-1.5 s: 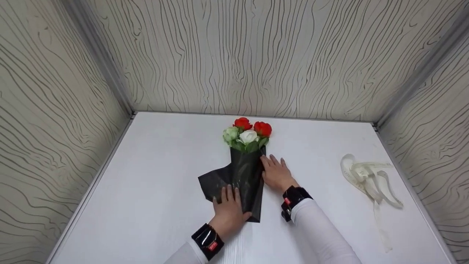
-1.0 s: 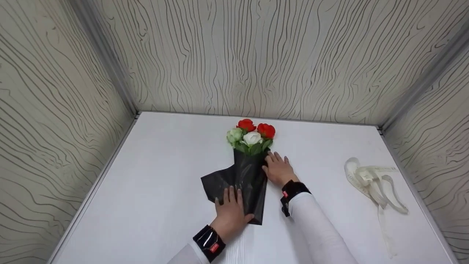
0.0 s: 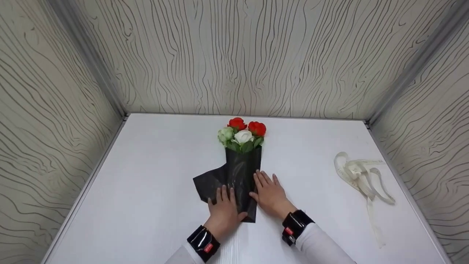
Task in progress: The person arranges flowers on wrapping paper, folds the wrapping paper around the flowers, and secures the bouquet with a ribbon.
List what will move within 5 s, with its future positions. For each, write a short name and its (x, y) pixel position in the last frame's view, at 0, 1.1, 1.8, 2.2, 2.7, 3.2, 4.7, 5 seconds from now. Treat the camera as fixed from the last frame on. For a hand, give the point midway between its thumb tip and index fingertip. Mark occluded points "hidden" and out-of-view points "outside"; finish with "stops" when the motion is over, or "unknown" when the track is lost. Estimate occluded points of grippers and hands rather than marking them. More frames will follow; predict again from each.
rose bouquet wrapped in black paper: (242, 168) (240, 161) (239, 161) (239, 162) (240, 162) (240, 162) (284, 154) (289, 151)
left hand: (245, 207) (242, 198) (241, 197) (237, 197) (234, 202) (233, 208) (209, 206) (210, 207)

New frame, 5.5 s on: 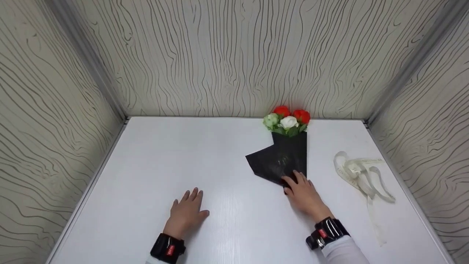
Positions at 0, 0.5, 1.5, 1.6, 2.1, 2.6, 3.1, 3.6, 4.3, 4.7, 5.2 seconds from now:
long cream printed ribbon: (360, 175) (360, 175) (354, 175) (349, 173) (315, 183) (289, 199) (284, 191) (270, 166) (246, 158) (240, 148) (240, 155)
left hand: (210, 207) (211, 207) (217, 197) (220, 195) (250, 184) (259, 187) (243, 181) (202, 166) (148, 160) (132, 158) (133, 161)
right hand: (289, 188) (314, 176) (330, 177) (322, 173) (269, 181) (257, 189) (277, 188) (309, 177) (342, 169) (366, 154) (375, 157)

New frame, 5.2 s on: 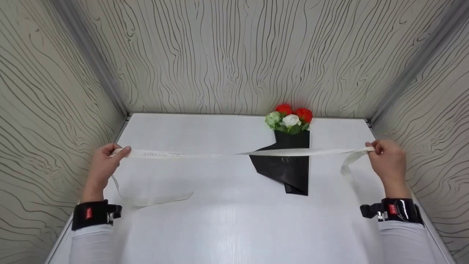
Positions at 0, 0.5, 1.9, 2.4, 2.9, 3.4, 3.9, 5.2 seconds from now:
long cream printed ribbon: (242, 153) (238, 189) (254, 173) (243, 165) (235, 158) (234, 150) (233, 155) (247, 176)
left hand: (134, 158) (162, 173) (203, 162) (165, 155) (153, 165) (128, 154) (120, 153) (132, 176)

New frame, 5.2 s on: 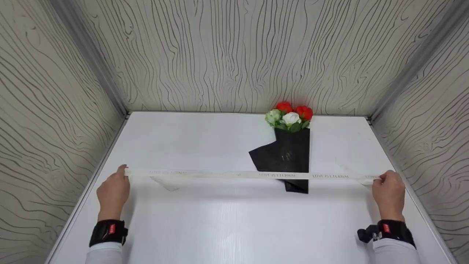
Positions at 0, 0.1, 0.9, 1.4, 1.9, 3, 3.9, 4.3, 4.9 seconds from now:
long cream printed ribbon: (248, 175) (248, 179) (249, 197) stops
left hand: (132, 175) (136, 180) (149, 201) (155, 205) (163, 191) (223, 197) (283, 191) (277, 194) (275, 193)

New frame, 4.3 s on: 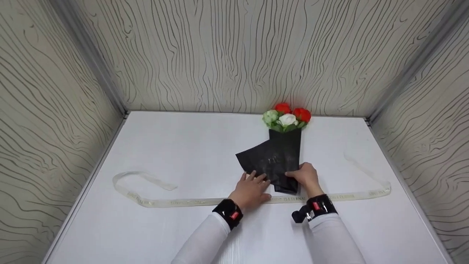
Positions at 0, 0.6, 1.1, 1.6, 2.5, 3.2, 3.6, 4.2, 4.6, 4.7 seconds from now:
rose bouquet wrapped in black paper: (285, 147) (282, 148) (280, 149) (275, 149) (268, 138) (251, 143) (249, 144) (244, 172) (244, 178) (244, 178)
left hand: (276, 194) (274, 194) (268, 192) (265, 184) (265, 178) (255, 171) (253, 172) (246, 196) (238, 204) (238, 204)
right hand: (298, 177) (292, 178) (285, 178) (279, 179) (271, 176) (261, 182) (267, 172) (262, 197) (264, 204) (264, 202)

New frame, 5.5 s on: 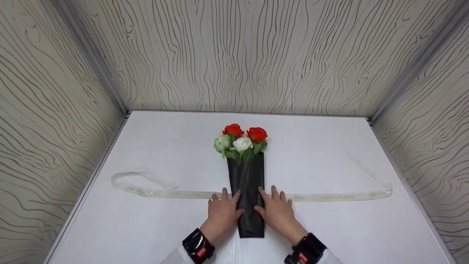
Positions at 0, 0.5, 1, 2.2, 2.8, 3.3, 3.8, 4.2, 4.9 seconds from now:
rose bouquet wrapped in black paper: (246, 177) (247, 167) (247, 164) stops
long cream printed ribbon: (248, 197) (248, 184) stops
left hand: (247, 206) (249, 195) (248, 192) (247, 189) (197, 182) (158, 191) (153, 194) (153, 192) (153, 172)
right hand: (263, 203) (264, 192) (266, 189) (265, 195) (303, 182) (342, 186) (369, 196) (369, 196) (369, 184)

